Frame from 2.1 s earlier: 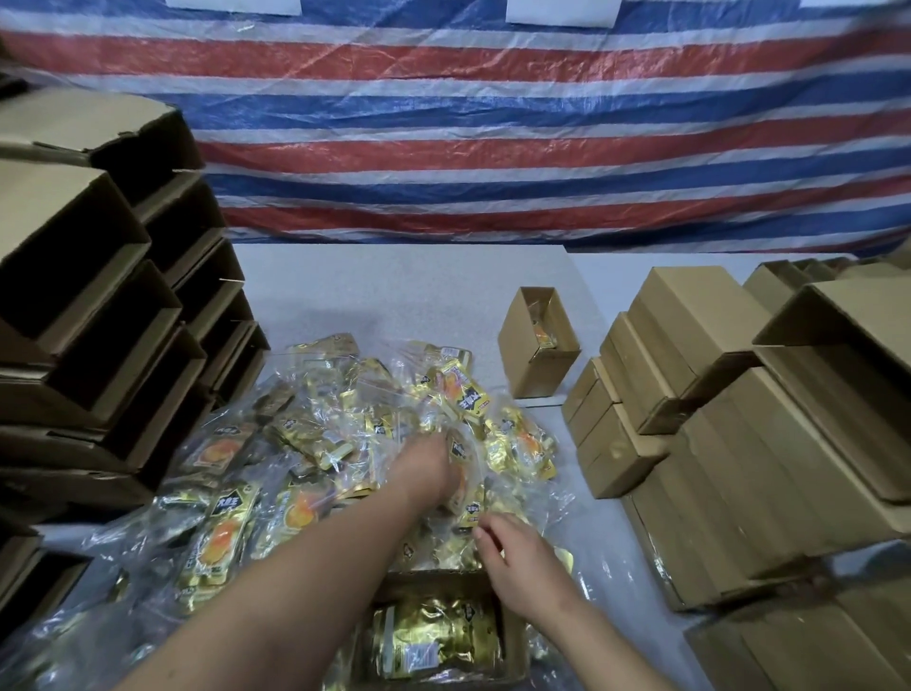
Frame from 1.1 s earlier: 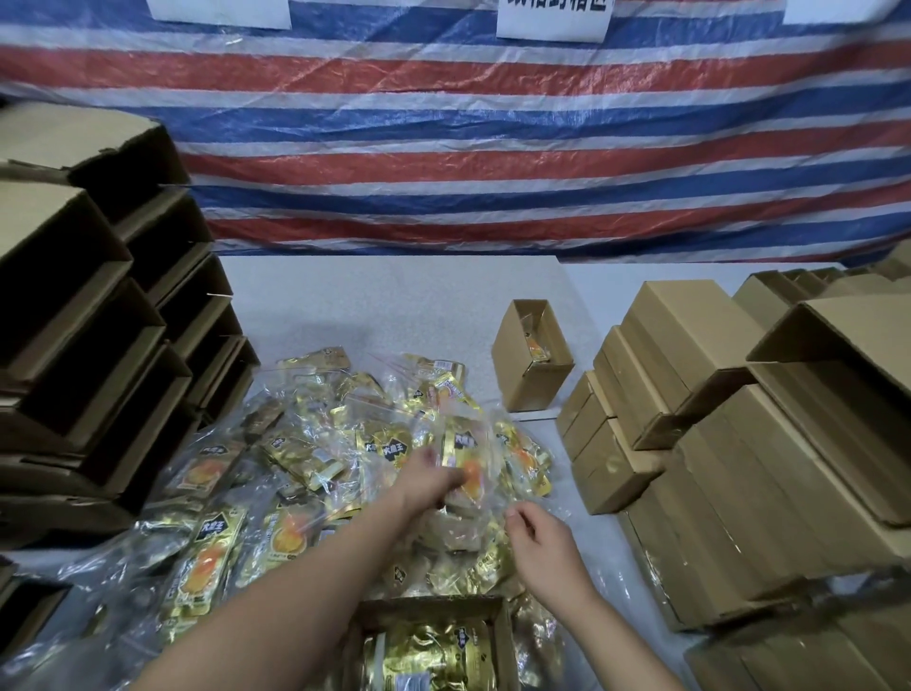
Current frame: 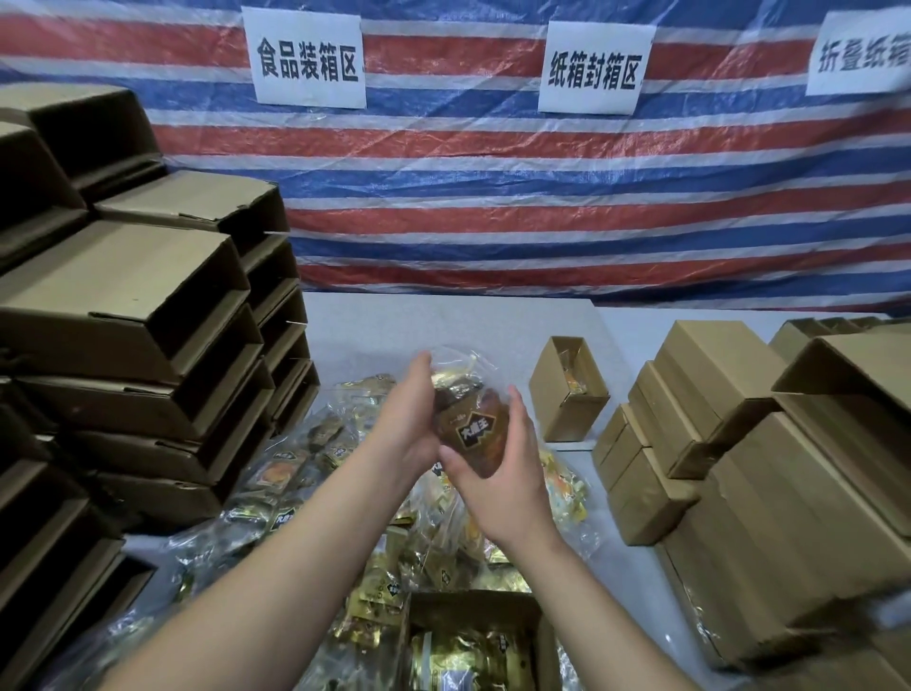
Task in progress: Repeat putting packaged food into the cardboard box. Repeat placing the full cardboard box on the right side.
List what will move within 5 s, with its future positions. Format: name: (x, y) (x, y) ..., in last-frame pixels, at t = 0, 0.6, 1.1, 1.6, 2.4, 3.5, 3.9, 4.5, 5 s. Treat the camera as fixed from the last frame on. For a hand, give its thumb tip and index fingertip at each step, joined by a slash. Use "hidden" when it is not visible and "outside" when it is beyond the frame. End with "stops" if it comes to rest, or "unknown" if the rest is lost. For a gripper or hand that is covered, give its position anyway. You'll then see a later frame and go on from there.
open cardboard box: (477, 648) (477, 648) (480, 666) (475, 681) (477, 671) (473, 671) (479, 666) (512, 625) (597, 499)
clear bag of gold snack packets: (467, 413) (527, 431) (502, 565) (478, 643) (457, 652) (444, 664) (601, 477) stops
left hand: (446, 357)/(474, 370) (450, 382)/(451, 400) (458, 617)/(451, 556) (444, 679)/(422, 585) (421, 666)/(420, 591) (409, 646)/(410, 593) (427, 645)/(408, 613) (455, 580)/(462, 561) (519, 469)/(512, 457)
right hand: (441, 444)/(504, 383) (494, 429)/(518, 390) (483, 602)/(477, 510) (450, 679)/(459, 644) outside/(451, 656) (444, 669)/(461, 686) (504, 611)/(497, 570) (561, 578)/(538, 576) (666, 504)/(661, 484)

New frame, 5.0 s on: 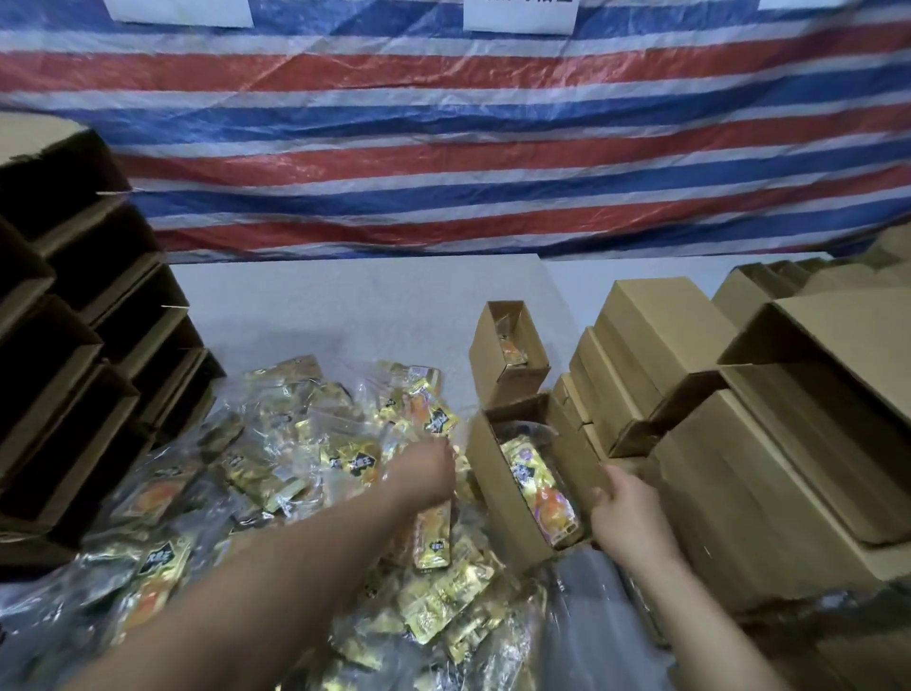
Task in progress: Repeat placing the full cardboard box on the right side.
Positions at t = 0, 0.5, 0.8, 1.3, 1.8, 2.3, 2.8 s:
open cardboard box: (534, 482) (559, 446) (553, 450) (540, 459) (545, 462) (532, 458) (542, 447)
left hand: (448, 459)/(442, 443) (523, 520)/(517, 466) (509, 510)/(493, 460) (503, 514)/(487, 467) (503, 509)/(482, 482) (494, 506)/(473, 467) (501, 508)/(486, 467)
right hand: (600, 491)/(598, 465) (611, 460)/(616, 436) (597, 464)/(602, 441) (573, 477)/(577, 457) (575, 477)/(582, 459) (567, 465)/(567, 464) (522, 475)/(532, 459)

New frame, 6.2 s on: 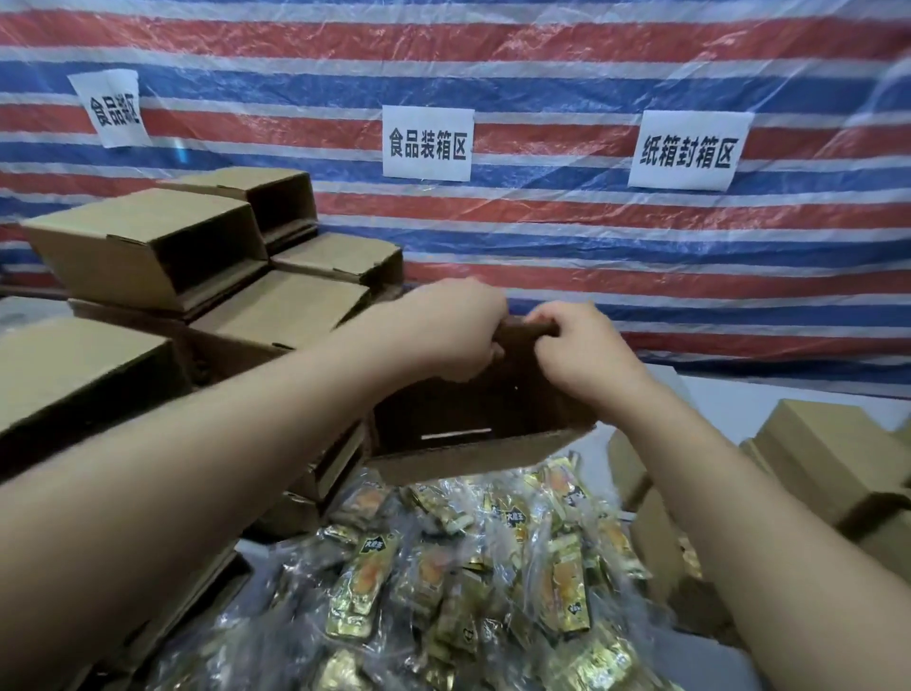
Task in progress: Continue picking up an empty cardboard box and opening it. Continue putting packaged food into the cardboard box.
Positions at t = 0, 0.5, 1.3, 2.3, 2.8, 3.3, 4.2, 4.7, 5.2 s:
open cardboard box: (477, 399) outside outside outside stops
clear bag of gold snack packets: (562, 581) (562, 581) (562, 581) (596, 581) (598, 546) (623, 533) (629, 570) (634, 572) (626, 618)
left hand: (496, 334)/(487, 329) (537, 614)/(521, 620) (527, 610)/(505, 641) (561, 543)/(561, 564) (576, 528)/(596, 540) (581, 513)/(587, 525) (618, 535)/(621, 515) (600, 530)/(593, 513) (595, 562)/(576, 539)
right hand: (551, 346)/(521, 344) (621, 644)/(620, 647) outside/(582, 690) (632, 600)/(628, 614) (624, 560)/(591, 595) (629, 532)/(599, 539) (632, 515)/(602, 518) (631, 533)/(597, 531) (617, 578)/(596, 574)

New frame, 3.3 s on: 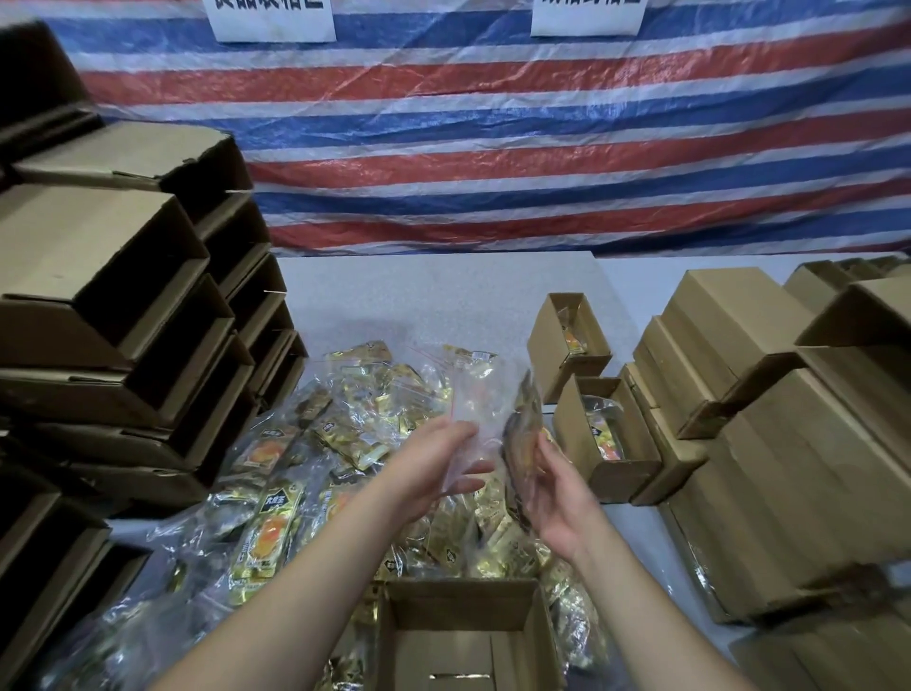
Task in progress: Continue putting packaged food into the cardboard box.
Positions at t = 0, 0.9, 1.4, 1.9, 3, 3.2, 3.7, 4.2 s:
open cardboard box: (465, 640) (465, 640) (465, 640) (465, 640) (465, 665) (464, 664) (459, 669) (460, 676)
clear bag of gold snack packets: (510, 445) (514, 488) (516, 494) (503, 556) (415, 669) (406, 679) stops
left hand: (475, 424)/(485, 433) (511, 443)/(517, 418) (492, 441)/(488, 421) (488, 475)/(471, 452) (416, 580)/(421, 597) stops
right hand: (526, 433)/(500, 443) (524, 418)/(498, 424) (520, 441)/(491, 440) (505, 493)/(486, 491) outside/(429, 633) (409, 677)/(430, 626) (419, 670)/outside (408, 666)/outside

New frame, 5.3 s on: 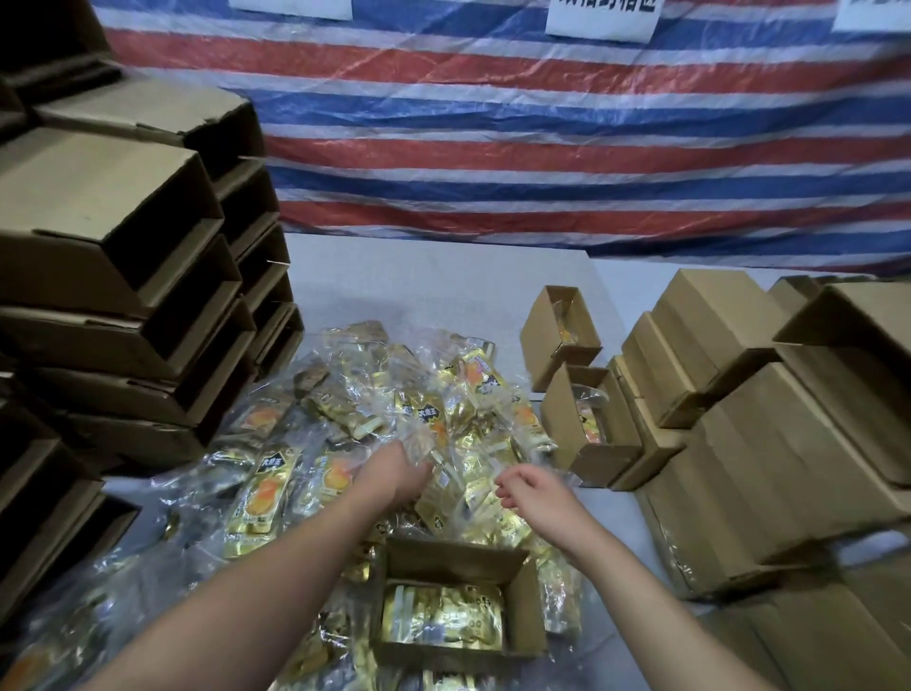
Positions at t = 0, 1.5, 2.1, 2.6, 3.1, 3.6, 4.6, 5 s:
clear bag of gold snack packets: (437, 484) (479, 381) (499, 381) (504, 422) (466, 584) (427, 593) (438, 614) (662, 521)
left hand: (430, 458)/(403, 454) (466, 335)/(513, 353) (482, 339)/(506, 334) (490, 397)/(485, 385) (422, 557)/(432, 532) (401, 543)/(421, 529) (397, 551)/(416, 542) (399, 546)/(418, 538)
right hand: (501, 472)/(491, 491) (456, 371)/(495, 349) (490, 354)/(491, 337) (483, 407)/(487, 371) (452, 591)/(433, 575) (412, 621)/(416, 558) (446, 583)/(454, 608) (481, 532)/(471, 506)

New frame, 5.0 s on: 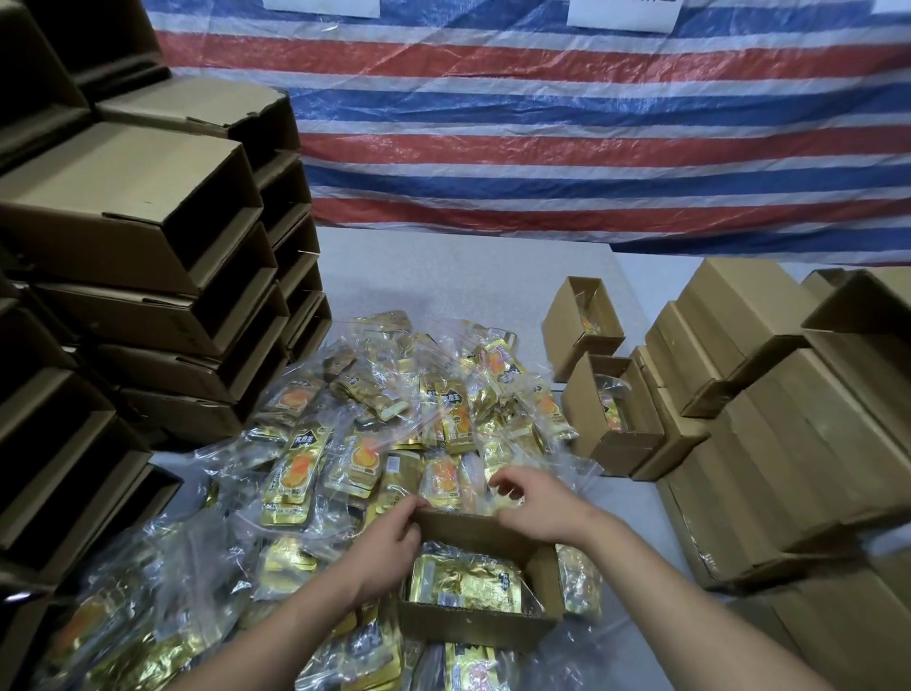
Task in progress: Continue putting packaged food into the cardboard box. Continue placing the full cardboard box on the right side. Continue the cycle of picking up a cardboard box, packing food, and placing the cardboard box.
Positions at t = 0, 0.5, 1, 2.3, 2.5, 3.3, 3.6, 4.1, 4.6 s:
open cardboard box: (480, 581) (489, 562) (639, 505) (679, 505) (678, 515) (703, 503) (703, 503) hidden hidden
open cardboard box: (36, 85) (36, 85) (36, 85) (36, 85) (36, 85) (36, 85) (36, 85) outside outside
left hand: (419, 523)/(437, 515) (433, 497)/(436, 483) (621, 480)/(587, 466) (566, 560)/(571, 526) (543, 561)/(551, 529) (490, 400)/(491, 405) (405, 277)/(409, 283) (30, 44)/outside outside
right hand: (497, 511)/(488, 487) (504, 518)/(520, 529) (663, 503)/(667, 512) (704, 525)/(702, 530) (706, 532)/(705, 534) (595, 433)/(592, 422) (505, 354)/(494, 351) (307, 120)/(317, 97) (248, 68)/(259, 39)

